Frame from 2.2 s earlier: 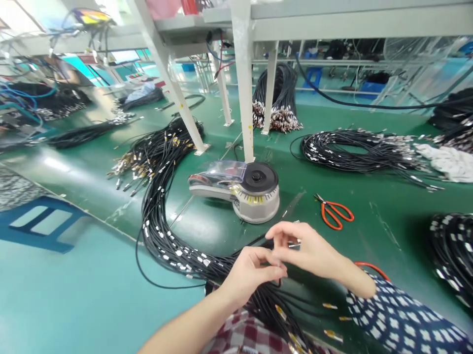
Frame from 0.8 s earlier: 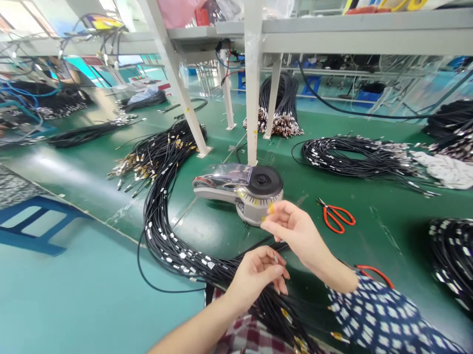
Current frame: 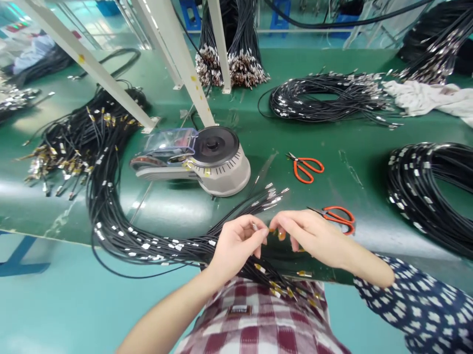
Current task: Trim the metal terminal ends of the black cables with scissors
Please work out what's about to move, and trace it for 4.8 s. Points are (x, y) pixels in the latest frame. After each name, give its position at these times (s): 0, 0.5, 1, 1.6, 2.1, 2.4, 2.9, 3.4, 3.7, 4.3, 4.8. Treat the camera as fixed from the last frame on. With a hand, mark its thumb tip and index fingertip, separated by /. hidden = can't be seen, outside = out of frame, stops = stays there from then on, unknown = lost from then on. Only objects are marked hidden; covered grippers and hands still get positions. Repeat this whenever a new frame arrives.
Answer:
black cable with metal terminal: (257, 228) (258, 226) (262, 227) (269, 229) (269, 228) (268, 228) (268, 225) (267, 228) (266, 226) (260, 224) (296, 275)
small piece of yellow tape: (272, 231) (269, 229) (279, 221) (270, 231) (270, 231) (269, 231) (270, 228) (268, 231) (267, 229) (260, 227) (301, 277)
small piece of yellow tape: (282, 235) (268, 211) (282, 212) (275, 221) (275, 219) (274, 220) (273, 216) (271, 215) (271, 216) (263, 211) (293, 191)
left hand: (273, 228)/(266, 235) (264, 225)/(260, 232) (270, 230)/(269, 225) (275, 236)/(271, 227) (275, 236)/(271, 227) (274, 234)/(270, 226) (275, 235)/(266, 229) (271, 231)/(265, 238) (276, 235)/(265, 236) (265, 233)/(266, 241) (293, 273)/(294, 279)
right hand: (278, 218)/(275, 237) (271, 225)/(266, 222) (282, 220)/(285, 227) (272, 231)/(275, 237) (272, 232)/(276, 237) (271, 231)/(276, 237) (273, 228)/(274, 234) (268, 227)/(271, 232) (270, 227)/(271, 230) (264, 222)/(262, 225) (291, 202)/(288, 202)

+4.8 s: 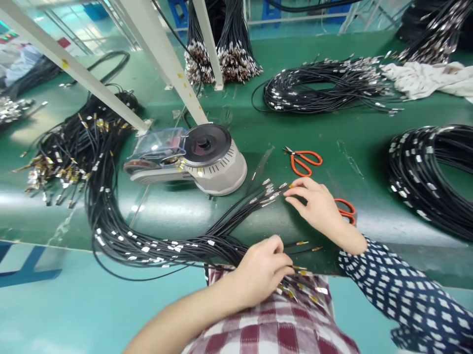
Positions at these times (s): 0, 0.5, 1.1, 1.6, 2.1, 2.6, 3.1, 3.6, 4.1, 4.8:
orange-handled scissors with long blades: (344, 209) (344, 209) (344, 209) (344, 209) (344, 209) (344, 209) (344, 209) (333, 212) (336, 239) (325, 249)
black cable with metal terminal: hidden (269, 220) (269, 228) (258, 227) (255, 227) (258, 227) (259, 228) (274, 236) stops
small piece of yellow tape: (291, 186) (277, 196) (266, 203) (261, 200) (268, 226) (258, 232) (290, 202) hidden hidden hidden
left hand: (294, 268)/(296, 274) (265, 226)/(270, 217) (262, 240)/(265, 236) (262, 237)/(262, 239) (260, 233)/(260, 225) (261, 235)/(260, 225) (261, 235)/(258, 233) (273, 243)/(270, 244) stops
right hand: (289, 197)/(286, 197) (281, 214)/(281, 220) (274, 219)/(276, 228) (265, 213)/(262, 219) (270, 227)/(274, 222) (264, 231)/(265, 222) (298, 205)/(295, 203) (341, 215)/(340, 214) (335, 254)/(327, 248) (325, 269)/(317, 260)

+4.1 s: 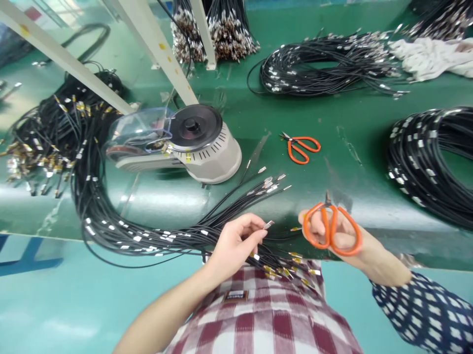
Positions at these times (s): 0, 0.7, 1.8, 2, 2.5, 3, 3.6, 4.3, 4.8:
orange-handled scissors with long blades: (330, 225) (319, 235) (301, 226) (294, 230) (281, 224) (286, 208) (282, 181) (230, 113) (293, 132)
black cable with metal terminal: (268, 225) (268, 227) (260, 218) (253, 208) (237, 205) (232, 201) (223, 202) hidden hidden
left hand: (267, 232)/(264, 234) (267, 233)/(265, 233) (266, 229)/(265, 228) (269, 224)/(267, 222) (260, 217)/(257, 222) (254, 208)/(255, 210) (243, 200)/(245, 191) (229, 176)/(232, 178) (232, 177)/(235, 168)
right hand: (328, 239)/(321, 234) (318, 254)/(311, 246) (308, 218)/(308, 225) (301, 221)/(302, 228) (292, 218)/(290, 223) (261, 214)/(281, 216) (259, 192)/(281, 195) (219, 130)/(236, 139) (279, 131)/(274, 155)

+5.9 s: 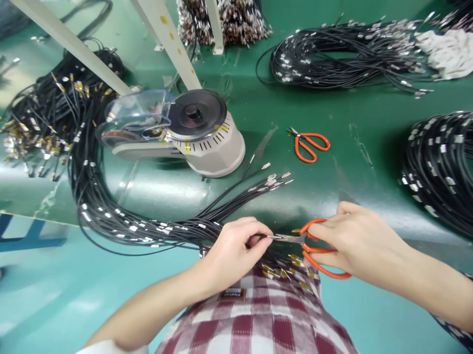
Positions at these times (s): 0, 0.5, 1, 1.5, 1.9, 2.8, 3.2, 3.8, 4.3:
orange-handled scissors with long blades: (314, 246) (308, 250) (308, 255) (306, 255) (305, 261) (305, 261) (302, 257) (310, 241) (309, 248)
black cable with metal terminal: (275, 237) (273, 243) (272, 248) (271, 250) (272, 253) (272, 252) (272, 251) (273, 233) (275, 240)
left hand: (266, 238)/(272, 241) (266, 243)/(270, 248) (267, 245)/(270, 251) (268, 247)/(269, 253) (268, 250)/(268, 257) (268, 250)/(269, 257) (267, 249)/(269, 256) (263, 234)/(272, 232) (266, 239)/(271, 246)
right hand: (308, 240)/(331, 247) (307, 242)/(328, 252) (308, 250)/(327, 261) (300, 245)/(324, 258) (299, 260)/(325, 270) (295, 266)/(324, 266) (290, 259)/(320, 264) (290, 245)/(309, 249) (297, 251)/(323, 248)

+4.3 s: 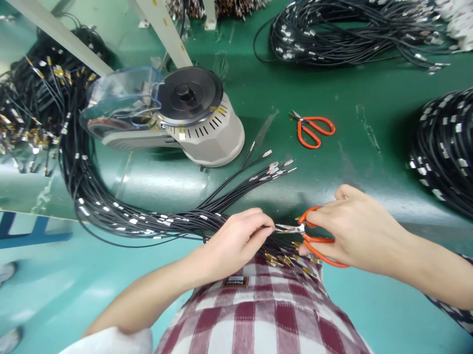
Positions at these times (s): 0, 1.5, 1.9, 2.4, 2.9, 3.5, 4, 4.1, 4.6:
orange-handled scissors with long blades: (314, 235) (310, 241) (311, 239) (330, 189) (344, 179) stops
black cable with metal terminal: (279, 228) (275, 233) (276, 233) (273, 223) (252, 205) (242, 201) (245, 194) stops
small piece of yellow tape: hidden hidden hidden hidden (221, 106) (218, 108) (251, 196) (248, 199) (246, 200)
left hand: (270, 228)/(275, 234) (266, 231)/(273, 238) (266, 231)/(274, 238) (265, 226)/(276, 226) (247, 211)/(248, 214) (250, 205)/(243, 207) (252, 202)/(247, 189) stops
right hand: (302, 238)/(328, 235) (298, 233)/(325, 242) (302, 231)/(328, 239) (323, 190)/(335, 196) (316, 155)/(312, 158) (215, 105)/(227, 115) (252, 199)/(260, 204) (251, 199)/(257, 204) (248, 198)/(255, 204)

